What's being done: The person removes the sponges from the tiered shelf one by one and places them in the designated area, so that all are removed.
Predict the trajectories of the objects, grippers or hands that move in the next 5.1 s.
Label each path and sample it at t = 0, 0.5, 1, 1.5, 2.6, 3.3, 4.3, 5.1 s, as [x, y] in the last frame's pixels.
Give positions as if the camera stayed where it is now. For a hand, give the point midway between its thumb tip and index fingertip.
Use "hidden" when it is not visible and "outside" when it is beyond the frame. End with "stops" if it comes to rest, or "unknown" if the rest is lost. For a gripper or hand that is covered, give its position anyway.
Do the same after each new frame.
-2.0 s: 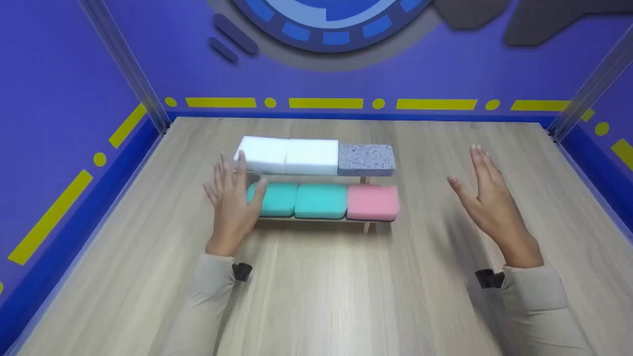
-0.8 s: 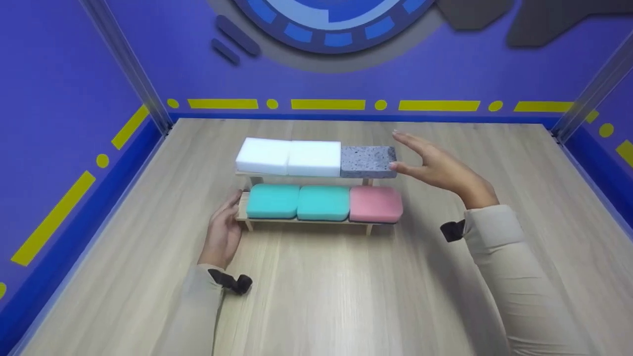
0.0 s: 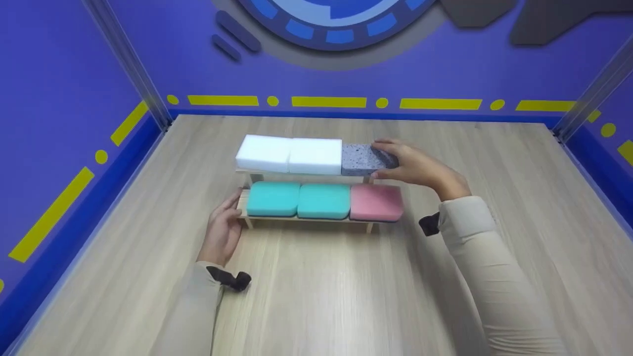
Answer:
gray speckled sponge: [369, 159] [370, 160] [376, 162] [390, 160] [422, 162] [429, 177] [423, 187] [427, 187]
right hand: [376, 164] [378, 167] [385, 169] [397, 167] [428, 170] [435, 183] [428, 192] [433, 181]

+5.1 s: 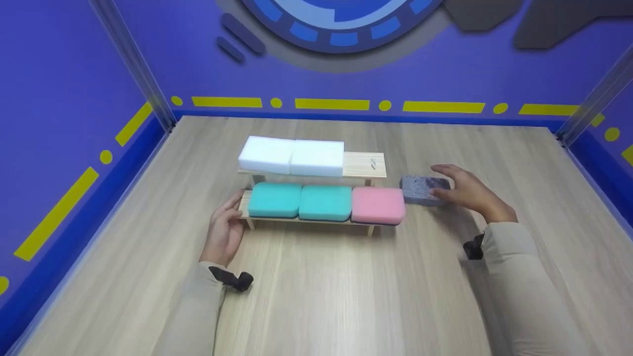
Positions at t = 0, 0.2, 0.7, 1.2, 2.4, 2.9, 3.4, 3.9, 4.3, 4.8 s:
right hand: [435, 184] [435, 181] [430, 169] [410, 156] [338, 156] [327, 158] [325, 160] [328, 164] [330, 167] [338, 165]

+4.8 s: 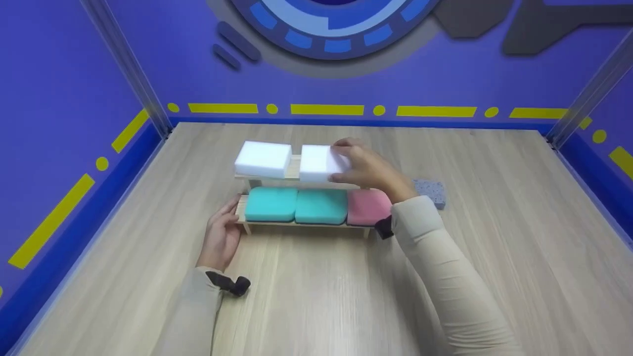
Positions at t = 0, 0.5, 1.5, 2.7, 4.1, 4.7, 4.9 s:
white sponge: [325, 163] [341, 159] [374, 160] [408, 162] [442, 175] [455, 180] [457, 182]
right hand: [333, 169] [349, 165] [382, 164] [418, 167] [450, 181] [462, 185] [465, 187]

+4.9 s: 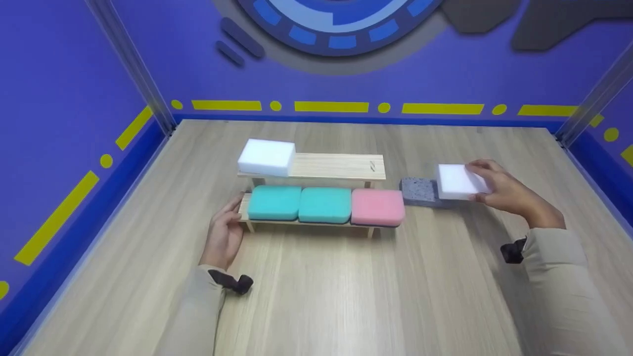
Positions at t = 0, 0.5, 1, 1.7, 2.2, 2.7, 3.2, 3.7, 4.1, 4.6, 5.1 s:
white sponge: [464, 181] [475, 183] [478, 187] [476, 192] [476, 194] stops
right hand: [471, 186] [482, 188] [485, 192] [482, 196] [483, 198] [481, 199] [477, 191] [458, 174] [436, 162] [413, 157] [390, 156]

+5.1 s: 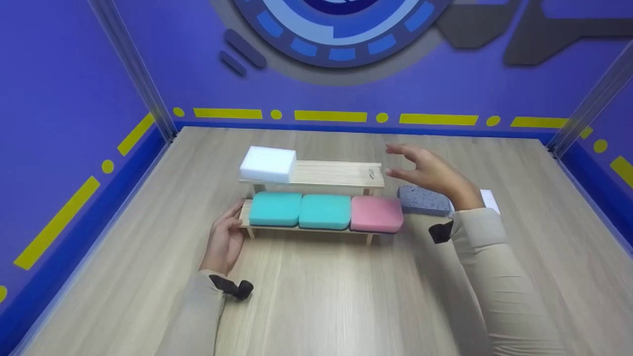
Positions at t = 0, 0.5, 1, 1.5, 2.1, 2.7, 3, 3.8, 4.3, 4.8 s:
white sponge: [267, 164] [267, 164] [267, 164] [267, 164] [267, 164] [267, 164] [267, 164] [274, 166] [281, 165] [295, 165]
right hand: [389, 164] [366, 162] [350, 162] [331, 162] [314, 163] [294, 169] [290, 170] [293, 171] [301, 171] [316, 168]

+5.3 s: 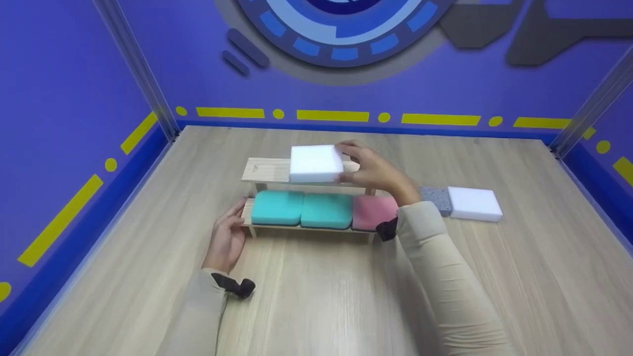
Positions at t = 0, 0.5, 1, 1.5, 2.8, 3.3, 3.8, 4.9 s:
white sponge: [316, 163] [335, 160] [355, 163] [380, 165] [438, 173] [459, 177] [482, 180] [521, 191]
right hand: [338, 166] [359, 164] [378, 167] [402, 169] [461, 178] [483, 181] [506, 184] [542, 193]

